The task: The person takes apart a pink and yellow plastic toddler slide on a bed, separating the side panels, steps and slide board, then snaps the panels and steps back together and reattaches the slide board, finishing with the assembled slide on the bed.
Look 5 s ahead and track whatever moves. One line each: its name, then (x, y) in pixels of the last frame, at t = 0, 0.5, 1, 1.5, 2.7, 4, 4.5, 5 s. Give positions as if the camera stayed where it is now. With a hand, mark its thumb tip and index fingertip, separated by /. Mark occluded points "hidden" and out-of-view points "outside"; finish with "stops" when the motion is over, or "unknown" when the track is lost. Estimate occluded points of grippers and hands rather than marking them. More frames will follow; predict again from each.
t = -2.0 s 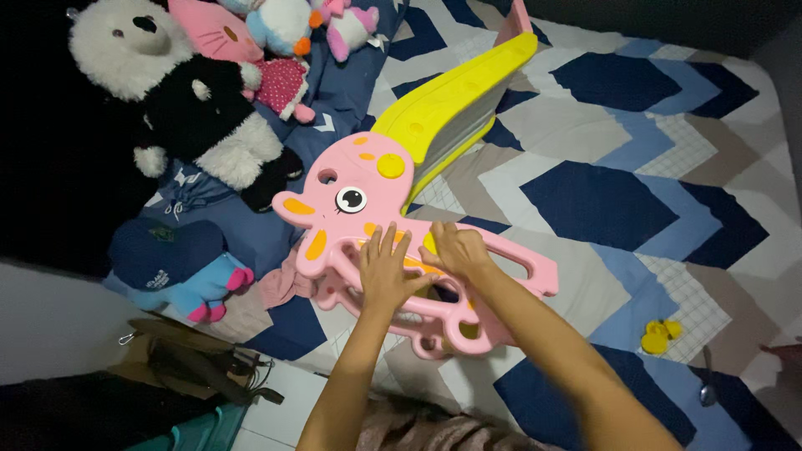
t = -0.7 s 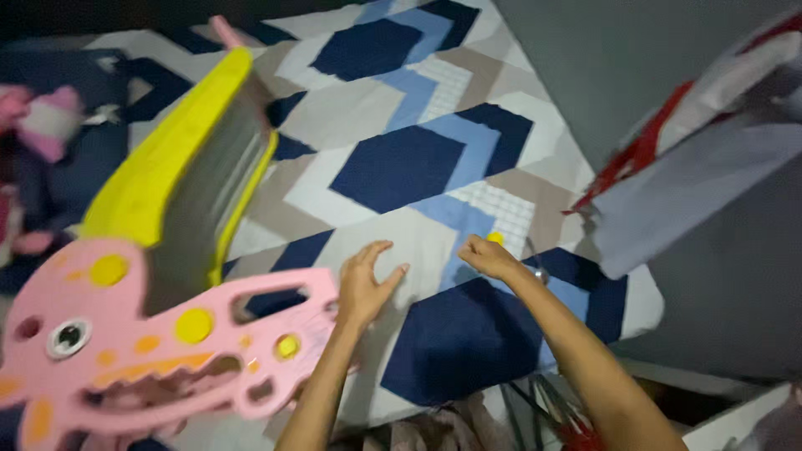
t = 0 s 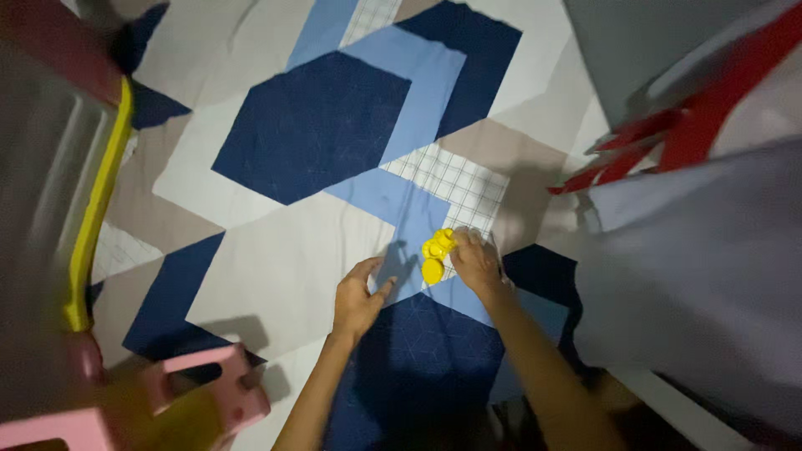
round yellow screw cap: (446, 238) (403, 234) (128, 349) outside (96, 406) (102, 413) (75, 441) (81, 430)
left hand: (393, 283)/(381, 261) (371, 281)/(349, 255) (137, 340)/(129, 326) (16, 434)/(25, 414) outside/(26, 424) stops
right hand: (451, 246)/(453, 231) (412, 222)/(404, 225) (126, 332)/(124, 297) outside (105, 422)/(133, 364) (104, 413)/(120, 365) (115, 448)/(80, 411) (106, 439)/(87, 391)

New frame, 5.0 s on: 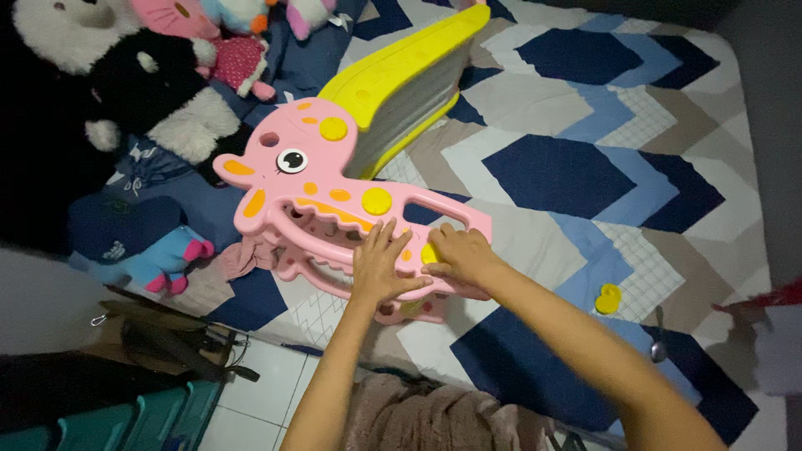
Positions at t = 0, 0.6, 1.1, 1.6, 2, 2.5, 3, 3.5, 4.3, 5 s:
pink and yellow giraffe toddler slide: (356, 178) (356, 178) (356, 178) (356, 178) (356, 178) (356, 178) (355, 172) (396, 144) (454, 167) (447, 168)
round yellow screw cap: (376, 200) (376, 200) (376, 200) (376, 200) (376, 200) (376, 200) (377, 190) (456, 164) hidden hidden
round yellow screw cap: (431, 256) (430, 257) (429, 259) (429, 250) (429, 253) (436, 251) (443, 250) (488, 248) hidden hidden
left hand: (427, 283)/(410, 232) (425, 285)/(408, 233) (423, 284)/(405, 237) (417, 282)/(402, 235) (386, 278)/(374, 241) (341, 243)/(301, 224) (319, 225)/(314, 220) (408, 194)/(379, 156) (472, 265)/(471, 232) (364, 162)/(352, 167)
right hand: (426, 272)/(433, 239) (424, 270)/(429, 251) (416, 269)/(435, 244) (412, 250)/(442, 239) (422, 268)/(429, 244) (403, 253)/(417, 234) (356, 264)/(363, 245) (417, 230)/(423, 216) (501, 194)/(551, 170) (519, 197)/(548, 164)

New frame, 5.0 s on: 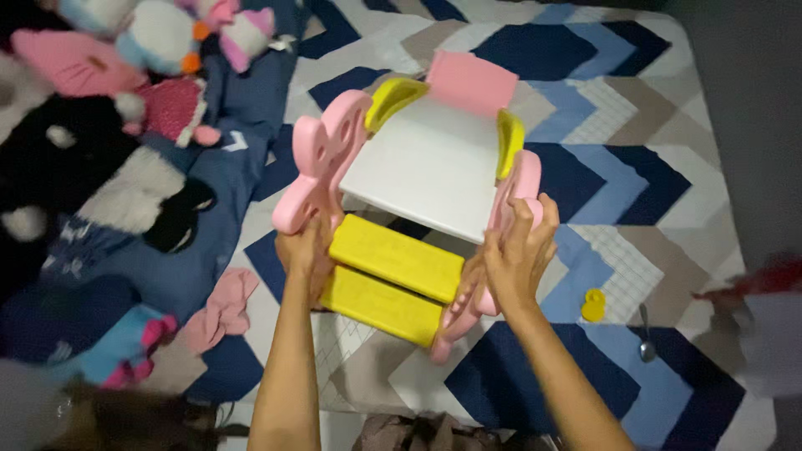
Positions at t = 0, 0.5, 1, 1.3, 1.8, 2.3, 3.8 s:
pink and yellow giraffe toddler slide: (411, 207) (479, 219) (514, 231) (542, 264) (556, 253) stops
round yellow screw cap: (595, 298) (595, 298) (595, 298) (595, 302) (594, 307) (594, 313) (555, 215)
round yellow screw cap: (593, 311) (593, 311) (593, 311) (587, 315) (578, 322) (570, 328) (495, 240)
left hand: (321, 210)/(309, 214) (418, 207)/(417, 200) (519, 300)/(527, 282) (556, 358)/(566, 333) (587, 327)/(583, 311) (642, 280)/(635, 254) (509, 239)/(508, 234)
right hand: (491, 234)/(516, 201) (597, 284)/(651, 270) (619, 290)/(597, 292) (636, 290)/(622, 299) (648, 323)/(636, 326) (579, 337)/(586, 310) (542, 216)/(561, 206)

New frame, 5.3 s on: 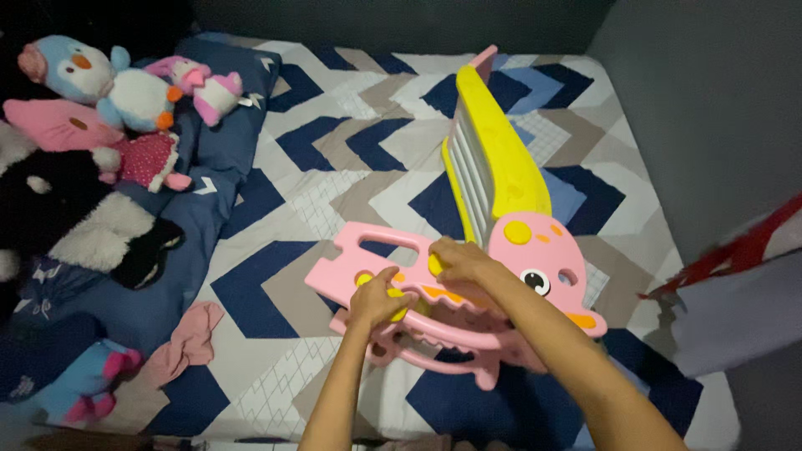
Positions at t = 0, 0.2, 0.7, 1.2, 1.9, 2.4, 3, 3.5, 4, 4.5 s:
round yellow screw cap: (395, 304) (394, 301) (390, 299) (389, 299) (388, 300) (386, 299) (385, 301) (386, 303) (385, 294) (381, 292)
left hand: (414, 302)/(394, 269) (414, 300)/(393, 266) (410, 297)/(390, 265) (408, 295)/(387, 266) (406, 297)/(388, 269) (406, 298)/(387, 269) (405, 299)/(388, 272) (404, 298)/(387, 274) (397, 277)/(382, 273) (367, 260)/(372, 260)
right hand: (438, 280)/(432, 252) (429, 274)/(446, 251) (429, 278)/(443, 250) (422, 261)/(445, 251) (428, 273)/(442, 255) (430, 282)/(428, 254) (427, 283)/(437, 263) (429, 288)/(427, 259) (413, 267)/(430, 250) (378, 313)/(375, 274)

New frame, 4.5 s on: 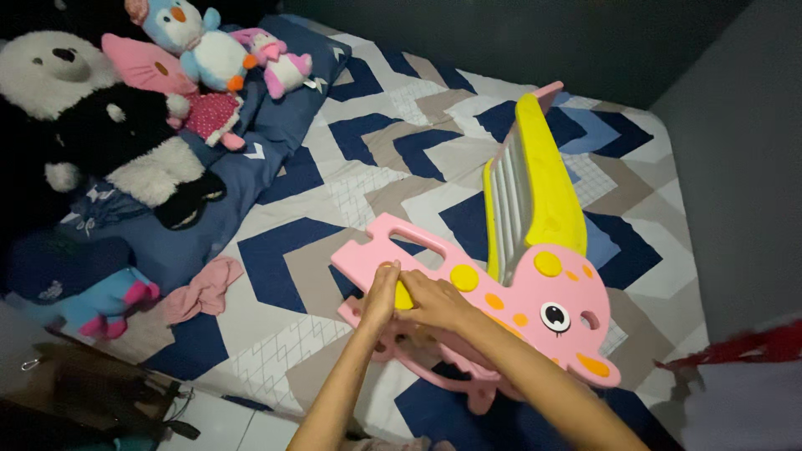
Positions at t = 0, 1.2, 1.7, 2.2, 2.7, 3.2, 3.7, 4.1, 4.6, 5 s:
pink and yellow giraffe toddler slide: (510, 273) (510, 273) (510, 273) (510, 273) (510, 273) (510, 273) (510, 273) (510, 273) (506, 292) (491, 252)
round yellow screw cap: (464, 277) (464, 277) (464, 277) (464, 277) (464, 277) (464, 277) (464, 277) (463, 287) (469, 299) (452, 254)
round yellow screw cap: (402, 296) (388, 277) (391, 277) (391, 277) (390, 275) (387, 277) (388, 277) (391, 280) (385, 290) (369, 258)
left hand: (396, 261)/(399, 262) (389, 318)/(357, 262) (389, 321)/(359, 265) (391, 317)/(360, 263) (389, 317)/(360, 264) (387, 319)/(358, 265) (385, 320)/(357, 266) (396, 315)/(377, 276) (521, 405)/(516, 378) (504, 342)/(492, 318)
right hand: (395, 315)/(400, 276) (391, 298)/(392, 264) (382, 288)/(402, 270) (387, 281)/(409, 272) (388, 288)/(403, 267) (389, 302)/(392, 272) (378, 272)/(406, 271) (469, 288)/(482, 296) (606, 362)/(592, 375) (605, 296)/(597, 301)

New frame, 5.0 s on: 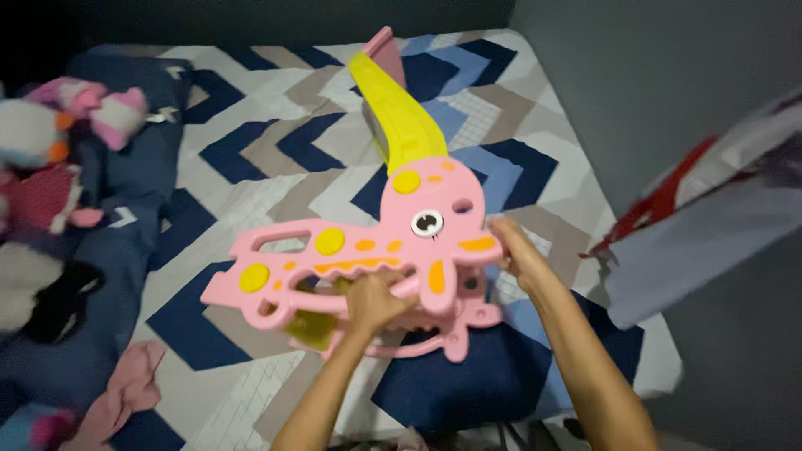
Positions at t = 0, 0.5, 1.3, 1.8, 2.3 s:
pink and yellow giraffe toddler slide: (382, 219) (354, 224) (327, 236) (324, 240) (341, 239)
round yellow screw cap: (330, 241) (265, 252) hidden hidden hidden
round yellow screw cap: (254, 277) (254, 320) hidden hidden hidden
left hand: (421, 298)/(405, 279) (301, 265)/(302, 243) (258, 249)/(217, 223) (242, 265)/(202, 243) (271, 268)/(237, 241)
right hand: (495, 218)/(492, 224) (288, 152)/(289, 126) (381, 178)/(396, 155) (399, 193)/(416, 181) (440, 200)/(455, 190)

